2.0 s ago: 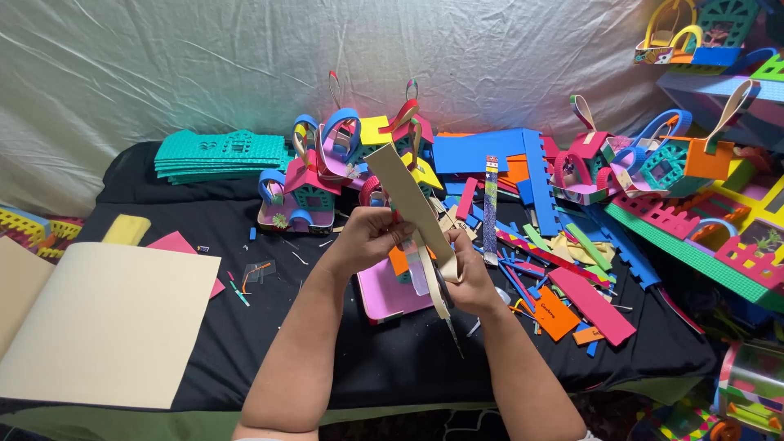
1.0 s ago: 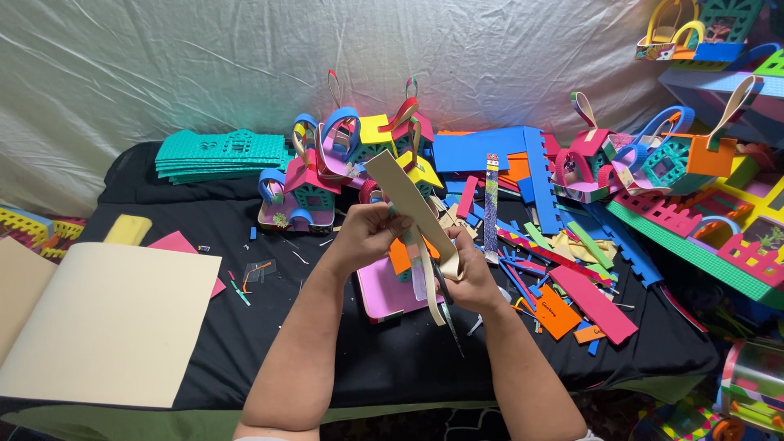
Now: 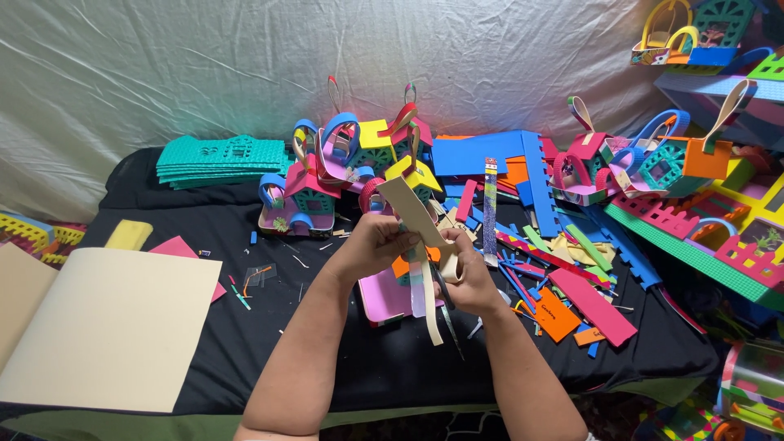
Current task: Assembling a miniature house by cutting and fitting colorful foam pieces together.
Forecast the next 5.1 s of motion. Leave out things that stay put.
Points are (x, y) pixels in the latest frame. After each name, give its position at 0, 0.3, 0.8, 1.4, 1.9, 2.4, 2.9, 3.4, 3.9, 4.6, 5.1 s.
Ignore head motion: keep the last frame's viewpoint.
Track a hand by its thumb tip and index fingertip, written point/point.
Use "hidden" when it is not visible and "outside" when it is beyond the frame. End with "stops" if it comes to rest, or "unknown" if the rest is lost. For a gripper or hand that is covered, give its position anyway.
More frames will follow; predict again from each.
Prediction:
wide beige card strip with printed side: (419, 220) (419, 220) (419, 223) (424, 225) (426, 222) (430, 227) (432, 229) (432, 227) (437, 230) stops
narrow beige and multicolored card strip: (425, 292) (421, 293) (424, 295) (421, 300) (425, 298) (422, 306) (421, 309) (422, 310) (421, 313) stops
left hand: (419, 239)/(431, 229) (419, 237)/(430, 228) (418, 234)/(428, 233) (420, 238)/(431, 236) (414, 231)/(422, 234) (422, 231)/(428, 242) (426, 238)/(434, 244) (414, 227)/(418, 236) (428, 230)/(432, 243) (422, 221)/(427, 236) (428, 228)/(427, 248)
right hand: (421, 292)/(435, 245) (422, 292)/(436, 243) (419, 298)/(433, 241) (421, 296)/(433, 237) (426, 292)/(437, 234) (424, 295)/(433, 227) (428, 292)/(438, 231) (424, 293)/(434, 233) (428, 292)/(436, 231) (427, 290)/(435, 238) (425, 290)/(437, 238)

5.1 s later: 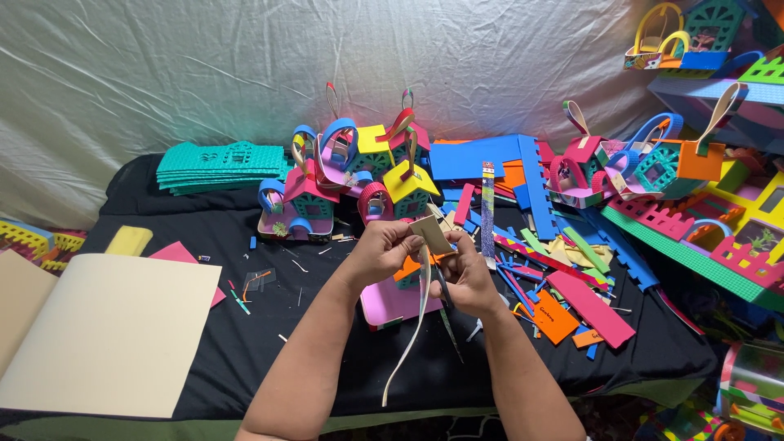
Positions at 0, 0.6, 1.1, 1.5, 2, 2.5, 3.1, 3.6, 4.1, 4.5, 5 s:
dark-handled scissors: (441, 281) (445, 279) (445, 281) (445, 281) (484, 242) (501, 239) (515, 266) (504, 270) stops
wide beige card strip with printed side: (434, 236) (437, 239) (439, 243) (439, 244) (491, 220) (483, 254) (492, 252) (478, 257) (455, 267) (507, 221) (522, 207)
narrow beige and multicolored card strip: (419, 321) (422, 323) (424, 334) (424, 339) (318, 339) (336, 361) stops
orange-roofed foam house on pink base: (397, 290) (397, 290) (397, 290) (397, 290) (397, 290) (407, 281) (416, 267) (418, 261) (416, 261) (408, 263) (402, 260)
left hand: (425, 231)/(424, 251) (421, 232)/(424, 246) (423, 236)/(430, 247) (425, 240)/(429, 251) (302, 264)/(294, 264) (366, 276)/(345, 278) (391, 304)/(388, 299) (379, 273)/(383, 262) (390, 288)/(385, 264) (383, 293)/(382, 279) (385, 290)/(381, 286)
right hand: (423, 292)/(434, 241) (429, 291)/(438, 239) (432, 293)/(435, 238) (429, 291)/(432, 245) (494, 233)/(477, 217) (500, 223)/(498, 212) (517, 272)/(527, 262) (508, 283)/(510, 272) (446, 280)/(449, 265) (514, 208)/(497, 215) (533, 197)/(517, 205)

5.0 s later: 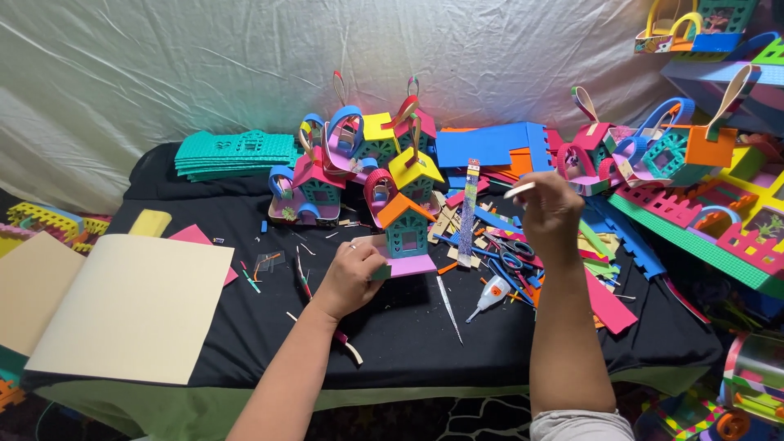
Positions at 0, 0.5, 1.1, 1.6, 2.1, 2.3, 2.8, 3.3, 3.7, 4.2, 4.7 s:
wide beige card strip with printed side: (521, 190) (477, 259) stops
straight blue foam strip: hidden (479, 209) (545, 183) (541, 227) (557, 176) (532, 174) (502, 177) stops
purple patterned card strip: (468, 212) (468, 212) (468, 212) (468, 212) (468, 212) (468, 212) (461, 221) (499, 198) (500, 210) (490, 199) (476, 193)
left hand: (387, 272)/(384, 267) (388, 301)/(385, 274) (398, 311)/(377, 276) (405, 268)/(400, 246) (377, 206)/(369, 195) (358, 256)/(348, 253) (363, 246)/(364, 243) (363, 243)/(364, 239) (363, 248)/(357, 241) (371, 254)/(354, 256) (372, 259)/(356, 258)
right hand: (531, 180)/(515, 188) (487, 225)/(493, 210) (558, 172)/(562, 168) (496, 240)/(506, 235) (565, 178)/(570, 182) (542, 188)/(551, 191) (477, 219)/(471, 194) (513, 195)/(513, 189) (514, 201)/(523, 181) (480, 221)/(483, 200) (462, 226)/(462, 204)

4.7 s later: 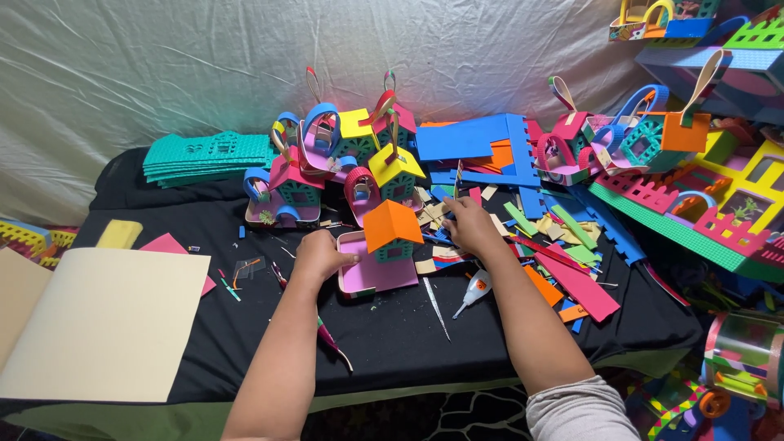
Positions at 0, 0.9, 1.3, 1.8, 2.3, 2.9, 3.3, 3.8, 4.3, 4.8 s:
pink rectangular foam piece: (578, 283) (556, 278) (556, 246) (530, 222) (538, 194) (538, 122) (545, 160) (520, 128) (556, 149) (505, 138)
red strip with yellow pattern: (549, 254) (524, 251) (547, 185) (500, 178) (484, 173) stops
left hand: (356, 261)/(338, 261) (350, 242)/(328, 241) stops
right hand: (445, 222)/(444, 199) (537, 277)/(542, 252) (555, 220)/(563, 206) (521, 244)/(555, 208) (553, 191)/(573, 185) (551, 148)/(567, 149) (512, 166)/(527, 162) (500, 165)/(514, 163) (527, 158)/(526, 160) (501, 177)/(512, 170)

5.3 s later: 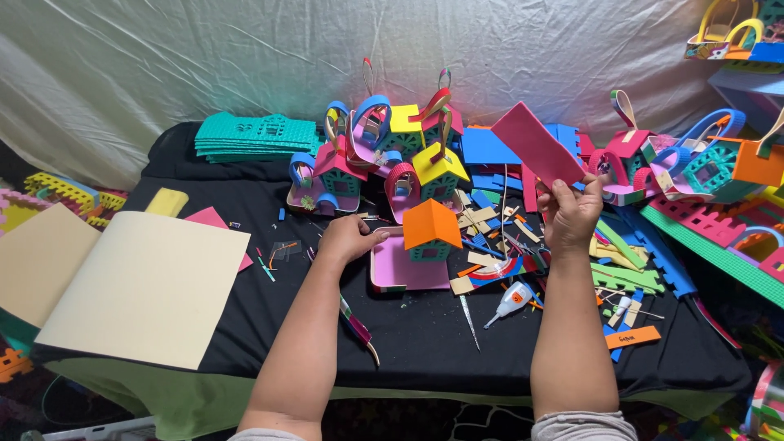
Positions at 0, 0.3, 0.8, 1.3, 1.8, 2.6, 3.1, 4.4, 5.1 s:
pink rectangular foam piece: (538, 147) (613, 134) (682, 155) (729, 169) (677, 182) (612, 122) (577, 138) (577, 161) (667, 168)
left hand: (388, 238)/(368, 236) (390, 238)/(369, 236) (388, 237)/(368, 235) (389, 236)/(369, 235) (388, 236)/(369, 234) (391, 256)/(377, 249) (389, 256)/(376, 242) (373, 220)/(357, 219) (371, 218)/(360, 219)
right hand: (557, 177)/(574, 172) (593, 174)/(618, 166) (649, 189)/(655, 193) (648, 193)/(669, 193) (649, 185)/(648, 187) (608, 195)/(630, 163) (591, 177)/(607, 173) (595, 185)/(607, 184) (614, 190)/(636, 188)

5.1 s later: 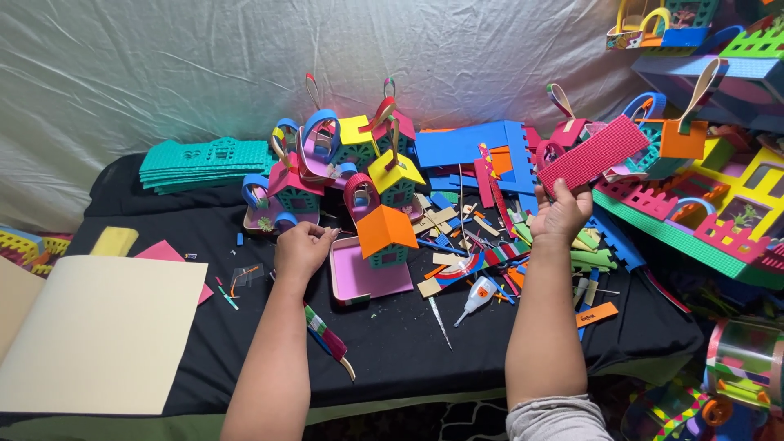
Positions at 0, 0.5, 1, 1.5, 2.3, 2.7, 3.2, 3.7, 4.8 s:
purple patterned card strip: (462, 206) (462, 206) (466, 201) (485, 200) (468, 206) stops
pink rectangular foam piece: (594, 156) (518, 206) stops
long blue foam strip with notched edge: (615, 239) (615, 239) (615, 239) (615, 239) (597, 219) (595, 218) (598, 209) (490, 156) (451, 163)
left hand: (332, 233)/(322, 235) (345, 250)/(332, 258) (340, 247)/(331, 247) (342, 249)/(330, 248) (344, 244)/(329, 249) (345, 244)/(329, 251) (342, 243)/(326, 249) (332, 244)/(322, 244) (328, 229)/(324, 232)
right hand: (559, 179)/(578, 175) (532, 184)/(558, 167) (449, 245)/(452, 238) (488, 224)/(485, 212) (586, 236)/(611, 230) (597, 226)/(604, 251) (619, 198)/(619, 217) (519, 199)/(517, 203) (498, 205)/(492, 194)

